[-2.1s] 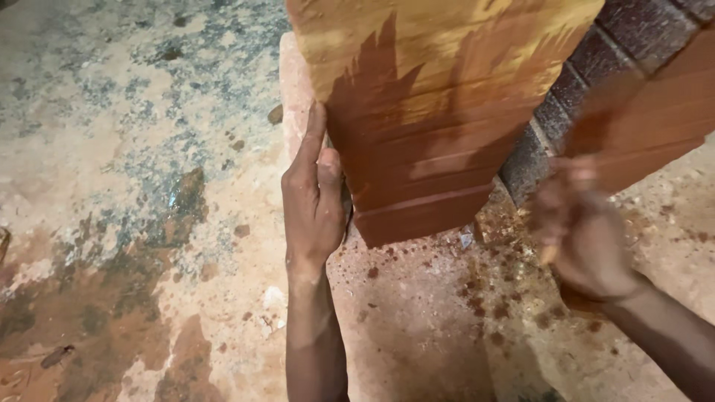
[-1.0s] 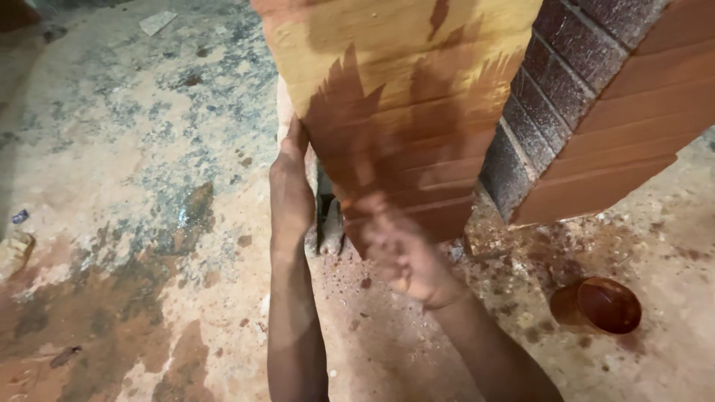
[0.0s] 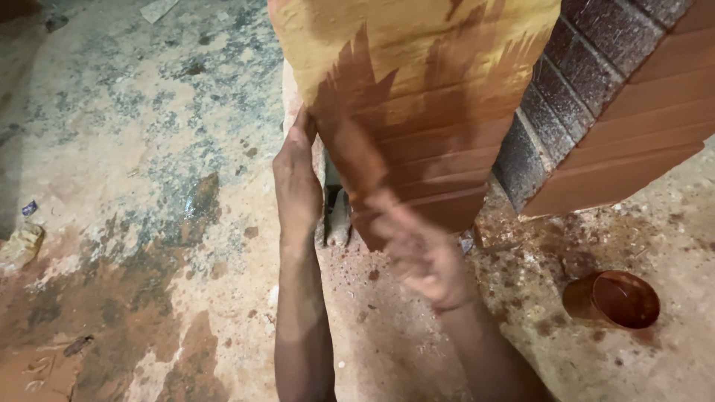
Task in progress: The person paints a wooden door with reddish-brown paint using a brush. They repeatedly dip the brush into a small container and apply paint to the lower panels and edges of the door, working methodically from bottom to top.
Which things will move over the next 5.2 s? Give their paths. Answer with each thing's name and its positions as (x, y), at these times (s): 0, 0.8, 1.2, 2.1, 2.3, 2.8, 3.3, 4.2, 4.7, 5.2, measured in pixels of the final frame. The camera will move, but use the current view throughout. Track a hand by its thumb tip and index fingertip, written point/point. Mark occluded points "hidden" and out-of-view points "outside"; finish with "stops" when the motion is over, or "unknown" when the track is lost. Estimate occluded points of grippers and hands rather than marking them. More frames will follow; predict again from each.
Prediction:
flat paintbrush with wooden handle: (374, 184) (364, 238) (525, 191) (492, 180) (383, 209) (527, 183) (368, 225) (382, 223) (433, 209) (514, 211)
left hand: (295, 128)/(306, 102) (330, 142)/(315, 123) (333, 149)/(321, 127) (333, 152)/(328, 152) (329, 153)/(327, 152) (333, 155)/(329, 148) stops
right hand: (407, 207)/(379, 202) (387, 253)/(373, 251) (510, 220)/(502, 212) (500, 198)/(483, 193) (405, 232)/(384, 224) (534, 208)/(513, 195) (398, 245)/(374, 241) (398, 258)/(382, 240) (437, 235)/(416, 216) (510, 223)/(493, 219)

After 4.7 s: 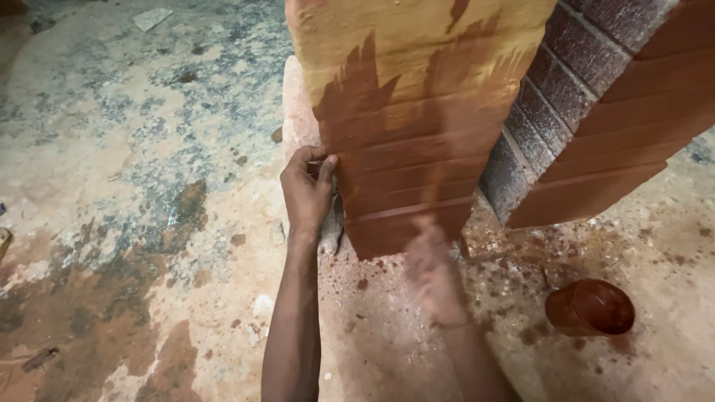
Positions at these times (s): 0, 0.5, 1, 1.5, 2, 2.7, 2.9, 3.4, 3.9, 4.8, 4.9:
flat paintbrush with wooden handle: (428, 210) (503, 213) (371, 239) (496, 215) (395, 235) (347, 281) (413, 246) (397, 249) (392, 228) (388, 229) (400, 186)
right hand: (431, 235)/(411, 217) (499, 225)/(484, 221) (381, 268)/(368, 257) (478, 230)/(477, 229) (397, 262)/(390, 256) (358, 301)/(354, 293) (403, 270)/(407, 267) (394, 279)/(393, 280) (399, 255)/(392, 235) (393, 247)/(390, 245) (416, 234)/(409, 207)

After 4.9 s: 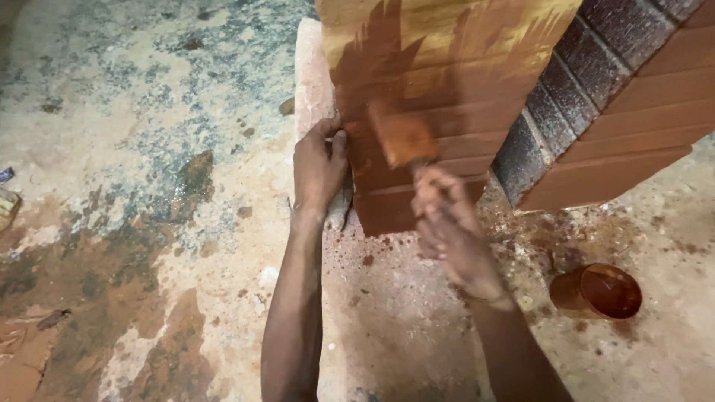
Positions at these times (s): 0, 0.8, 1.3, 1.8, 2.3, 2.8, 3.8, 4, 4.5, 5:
flat paintbrush with wooden handle: (417, 160) (457, 199) (453, 224) (427, 230) (472, 232) (380, 242) (445, 227) (484, 224) (427, 224) (403, 229)
left hand: (341, 133)/(343, 121) (363, 136)/(344, 120) (367, 136)/(346, 123) (363, 133)/(345, 126) (363, 136)/(348, 123) (366, 136)/(346, 121) (364, 202)/(360, 197) (364, 201)/(359, 199) (351, 203)/(356, 192) (367, 234)/(351, 185)
right hand: (431, 210)/(425, 183) (465, 222)/(456, 207) (459, 245)/(454, 243) (425, 249)/(417, 248) (461, 242)/(462, 249) (389, 269)/(387, 264) (444, 246)/(442, 240) (480, 236)/(471, 237) (428, 246)/(429, 238) (400, 248)/(400, 251)

